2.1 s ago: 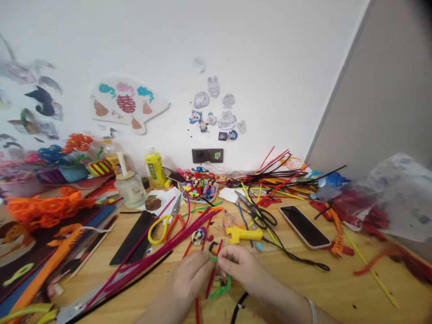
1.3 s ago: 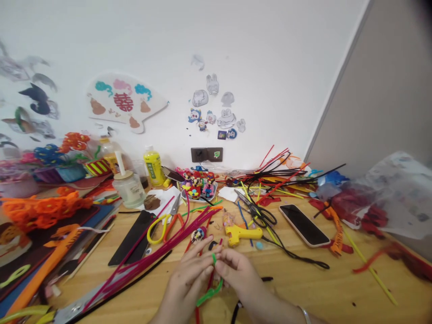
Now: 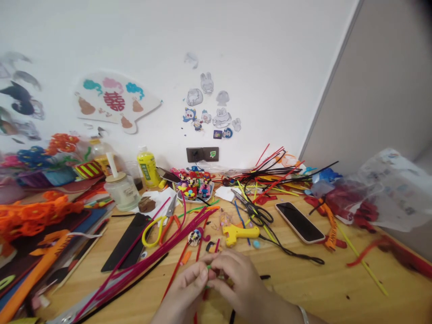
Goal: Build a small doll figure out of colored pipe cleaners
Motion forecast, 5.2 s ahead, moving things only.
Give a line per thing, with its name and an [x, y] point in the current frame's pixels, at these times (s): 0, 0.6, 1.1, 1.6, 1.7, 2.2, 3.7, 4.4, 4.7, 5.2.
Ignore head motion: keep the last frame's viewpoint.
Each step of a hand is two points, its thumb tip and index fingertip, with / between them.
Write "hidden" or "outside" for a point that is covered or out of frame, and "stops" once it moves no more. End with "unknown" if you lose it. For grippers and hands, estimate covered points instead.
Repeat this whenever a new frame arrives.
green coiled pipe cleaner: [209, 267] [209, 262] [219, 255] [223, 244] [219, 244] [216, 250] [210, 263] [209, 262] [206, 262] [197, 260]
doll head with magenta pipe cleaner body: [194, 238] [194, 238] [194, 235] [191, 234] [194, 237] [198, 247] [202, 263] [206, 253] [200, 250] [196, 250]
left hand: [210, 270]/[209, 286] [214, 266]/[212, 278] [196, 240]/[195, 230] [195, 240]/[194, 232] [199, 243]/[195, 234] [206, 258]/[195, 245] [214, 266]/[217, 274] [212, 265]/[216, 280] [207, 257]/[210, 274] [200, 251]/[202, 267]
right hand: [207, 279]/[207, 278] [211, 272]/[205, 266] [217, 259]/[212, 255] [222, 248]/[216, 242] [222, 247]/[214, 239] [222, 253]/[210, 244] [213, 256]/[218, 265] [212, 261]/[217, 269] [210, 271]/[208, 264] [204, 293]/[193, 280]

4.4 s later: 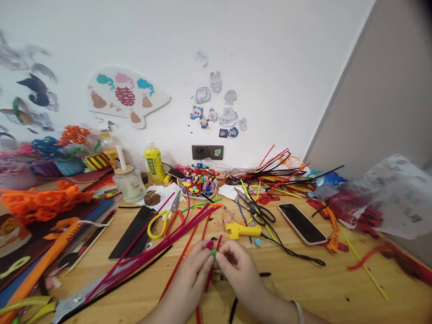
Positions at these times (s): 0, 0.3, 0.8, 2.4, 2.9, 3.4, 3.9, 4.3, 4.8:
green coiled pipe cleaner: [213, 255] [210, 255] [202, 252] hidden [192, 259] stops
doll head with magenta pipe cleaner body: [210, 247] [205, 243] [200, 242] hidden [193, 230] [185, 229] stops
yellow hot glue gun: [242, 230] [242, 230] [242, 230] [231, 230] [242, 222] [238, 242] stops
left hand: [216, 258]/[218, 273] [211, 250]/[213, 267] [205, 244]/[205, 260] unknown
right hand: [215, 255]/[220, 262] [213, 264]/[211, 258] [207, 284]/[196, 272] [237, 237]/[228, 225] [245, 224]/[240, 218] [232, 249]/[233, 245] [228, 249]/[233, 250] stops

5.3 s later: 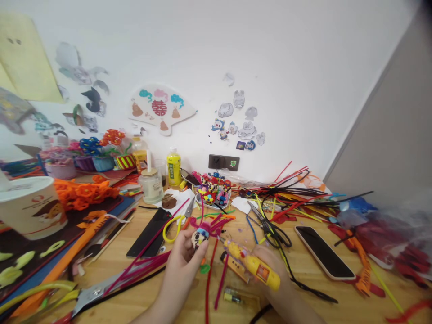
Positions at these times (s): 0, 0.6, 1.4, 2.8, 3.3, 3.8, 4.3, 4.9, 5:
green coiled pipe cleaner: [205, 267] [205, 267] [205, 267] [205, 267] [205, 267] [205, 267] [205, 267] [213, 298] [219, 286]
doll head with magenta pipe cleaner body: [200, 236] [201, 236] [201, 237] [200, 237] [198, 235] [199, 236] [199, 235] [218, 249] [218, 249]
yellow hot glue gun: [254, 265] [256, 263] [257, 261] [258, 261] [256, 263] [256, 263] [247, 245] [256, 247] [256, 247]
left hand: [209, 239]/[200, 238] [208, 241]/[200, 238] [207, 241]/[200, 238] [209, 242]/[199, 238] [208, 241]/[196, 237] [207, 241]/[196, 238] [206, 236]/[197, 237] [222, 252]/[216, 253] [220, 251]/[214, 252]

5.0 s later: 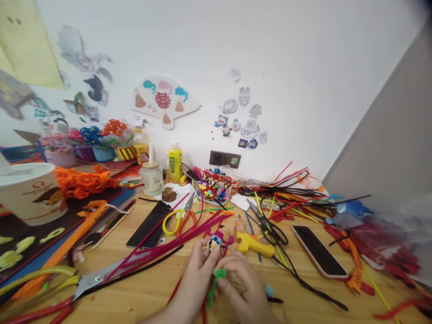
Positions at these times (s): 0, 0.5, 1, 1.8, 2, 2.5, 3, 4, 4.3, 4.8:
green coiled pipe cleaner: [217, 277] [238, 248] [237, 249] [236, 251] [234, 254] [234, 257] stops
doll head with magenta pipe cleaner body: [217, 243] [215, 245] [216, 246] [217, 249] [215, 252] stops
left hand: [220, 244]/[213, 245] [221, 251]/[214, 245] [223, 252]/[216, 248] [225, 253]/[218, 248] [227, 254]/[224, 259] [230, 262]/[227, 267] [228, 266]/[225, 264] [229, 266]/[225, 266] [229, 262]/[225, 261] [227, 253]/[224, 252]
right hand: [221, 278]/[218, 280] [240, 248]/[243, 258] [240, 247]/[243, 259] [238, 249]/[243, 260] [235, 251]/[241, 262] [235, 252]/[241, 263] [234, 254]/[238, 263] [234, 257]/[238, 261] [233, 260]/[238, 263] [235, 254]/[237, 261]

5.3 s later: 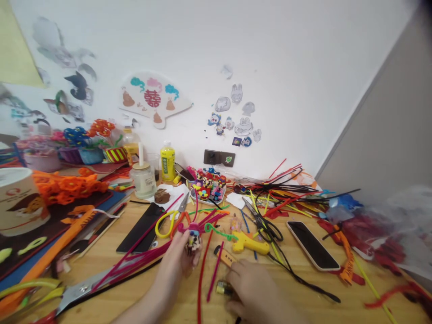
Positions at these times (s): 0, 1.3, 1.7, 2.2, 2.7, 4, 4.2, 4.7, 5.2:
doll head with magenta pipe cleaner body: [194, 238] [216, 257] stops
translucent yellow lighter: [225, 289] [238, 253] [237, 252] [236, 254] [233, 254] [234, 251] stops
left hand: [196, 227]/[194, 238] [222, 264]/[214, 248] [223, 266]/[214, 249] [220, 264]/[214, 247] [222, 266]/[214, 247] [223, 270]/[215, 250] [223, 271]/[215, 250] [223, 270]/[216, 251] [221, 268]/[214, 249]
right hand: [228, 306]/[228, 289] [241, 251]/[247, 268] [240, 249]/[241, 266] [239, 251]/[240, 269] [236, 253]/[240, 271] [237, 252]/[243, 271] stops

